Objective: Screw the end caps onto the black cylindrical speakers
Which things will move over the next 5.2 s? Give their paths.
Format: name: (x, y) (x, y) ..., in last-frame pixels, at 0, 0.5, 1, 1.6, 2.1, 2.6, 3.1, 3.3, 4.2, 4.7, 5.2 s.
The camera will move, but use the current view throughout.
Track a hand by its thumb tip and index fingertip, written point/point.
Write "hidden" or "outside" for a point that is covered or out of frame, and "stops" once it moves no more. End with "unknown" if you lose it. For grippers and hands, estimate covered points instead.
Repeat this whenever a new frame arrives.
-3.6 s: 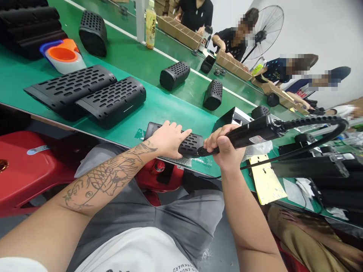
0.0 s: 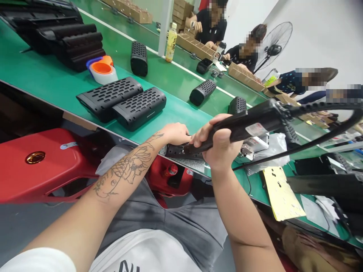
black electric screwdriver: (241, 127) (212, 116) (206, 122) (311, 128) (300, 141) (304, 149) (336, 170) (341, 181) (323, 229) (307, 168) (265, 142)
black cylindrical speaker: (186, 150) (180, 150) (173, 150) (197, 144) (235, 100) (235, 108) stops
black cylindrical speaker: (202, 92) (202, 92) (202, 92) (202, 92) (202, 92) (228, 87) (199, 116) (191, 144) (190, 146) (190, 146) (186, 144)
right hand: (222, 131)/(214, 124) (182, 122)/(189, 125) (174, 132)/(186, 133) (297, 116)/(280, 121) (281, 132)/(277, 139) (288, 145)/(281, 146) (318, 163)/(300, 159) (317, 172)/(295, 164) unknown

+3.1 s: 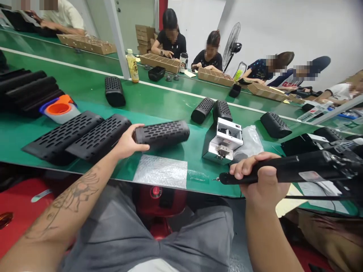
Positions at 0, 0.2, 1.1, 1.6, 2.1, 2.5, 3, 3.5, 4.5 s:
black electric screwdriver: (286, 169) (284, 188) outside (241, 185) (210, 155) (207, 154) (253, 131) (253, 146) (178, 152)
black cylindrical speaker: (162, 134) (161, 163) (157, 168) (157, 168) (159, 164) (160, 165) (164, 163) (165, 163) (161, 164)
left hand: (151, 146)/(146, 125) (140, 175)/(144, 149) (172, 219)/(178, 215) (151, 182)/(147, 152) (146, 178)/(142, 149) (145, 178)/(141, 150) (152, 177)/(144, 152) (153, 178)/(146, 151) (155, 178)/(147, 150)
right hand: (266, 166)/(257, 160) (257, 184)/(247, 170) unknown

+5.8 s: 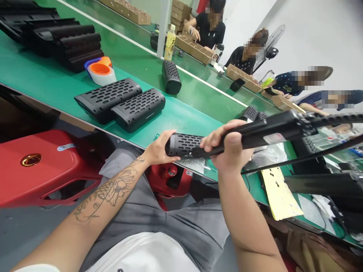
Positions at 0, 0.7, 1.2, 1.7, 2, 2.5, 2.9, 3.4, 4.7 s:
black electric screwdriver: (255, 134) (208, 128) (223, 135) (287, 141) (305, 149) (270, 145) (259, 140) (260, 145) (244, 134)
black cylindrical speaker: (192, 146) (182, 145) (181, 147) (192, 157) (192, 148) (193, 149) (193, 149) (190, 147) (189, 148)
left hand: (180, 159)/(177, 131) (182, 160)/(179, 131) (181, 161)/(172, 135) (189, 175)/(211, 165) (191, 160)/(201, 138) (191, 160)/(202, 138) (191, 160)/(202, 138) (191, 160)/(200, 138) (200, 143)/(188, 141)
right hand: (236, 133)/(227, 130) (178, 133)/(191, 136) (207, 136)/(205, 135) (276, 127)/(274, 136) (285, 138)/(281, 144) (252, 141)/(246, 142) (233, 141)/(236, 143) (236, 145)/(234, 150) (228, 131)/(226, 132)

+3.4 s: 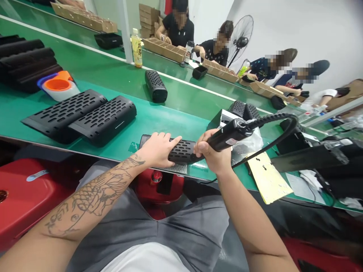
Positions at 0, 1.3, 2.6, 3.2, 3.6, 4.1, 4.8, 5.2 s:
black electric screwdriver: (223, 138) (198, 130) (244, 131) (258, 130) (167, 125) (160, 127) (160, 134) (260, 122)
black cylindrical speaker: (170, 150) (168, 151) (172, 151) (175, 150) (168, 153) (166, 155) (163, 157) (176, 135)
left hand: (173, 163)/(179, 138) (177, 144)/(168, 144) (171, 144)/(168, 140) (171, 145)/(170, 140) (169, 147)/(168, 149) (167, 148)/(168, 149) (165, 147)/(164, 148) (165, 147)/(161, 127)
right hand: (197, 142)/(203, 146) (178, 131)/(187, 130) (237, 121)/(241, 127) (238, 119)/(240, 128) (143, 133)/(157, 127) (133, 130)/(155, 130) (133, 143)/(152, 142) (246, 110)/(248, 118)

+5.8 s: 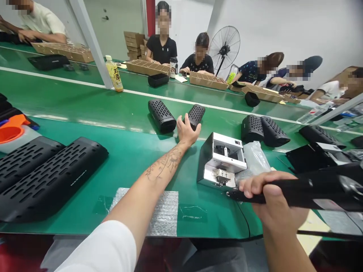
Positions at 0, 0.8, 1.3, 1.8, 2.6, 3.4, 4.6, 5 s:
black electric screwdriver: (301, 192) hidden outside (226, 263) (263, 168) hidden (234, 220) (270, 176)
black cylindrical speaker: (195, 118) (185, 153) stops
black cylindrical speaker: (162, 116) (149, 173) (148, 206) (149, 207) (149, 204) (151, 204) (153, 204) (154, 201)
left hand: (197, 126)/(185, 114) (116, 201)/(122, 163) (114, 239)/(128, 193) (122, 237)/(127, 193) (125, 229)/(121, 194) (131, 234)/(124, 192) (131, 228)/(125, 192) (133, 226)/(127, 188)

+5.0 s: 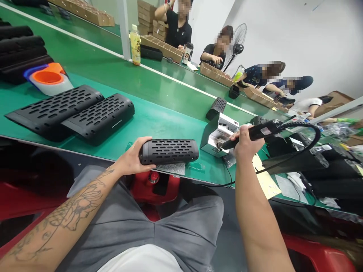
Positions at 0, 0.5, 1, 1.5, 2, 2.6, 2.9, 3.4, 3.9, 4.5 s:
black electric screwdriver: (254, 133) (196, 134) (167, 128) (162, 139) (255, 123) (269, 144) (231, 140) (220, 139) (218, 141) (251, 132)
black cylindrical speaker: (169, 152) (167, 151) (162, 152) (163, 153) (168, 159) (164, 149) (164, 149) (164, 150) (165, 149) (169, 153)
left hand: (153, 164)/(151, 139) (156, 167)/(155, 139) (157, 168)/(156, 139) (156, 165)/(155, 140) (169, 198)/(174, 184) (173, 163)/(177, 138) (172, 163)/(178, 138) (170, 164)/(179, 139) (170, 163)/(178, 138) (176, 145)/(170, 138)
right hand: (243, 123)/(243, 129) (179, 141)/(179, 132) (135, 137)/(156, 136) (121, 160)/(145, 152) (241, 111)/(242, 121) (250, 137)/(243, 139) (213, 138)/(213, 137) (195, 142)/(203, 141) (198, 144)/(203, 143) (239, 121)/(242, 128)

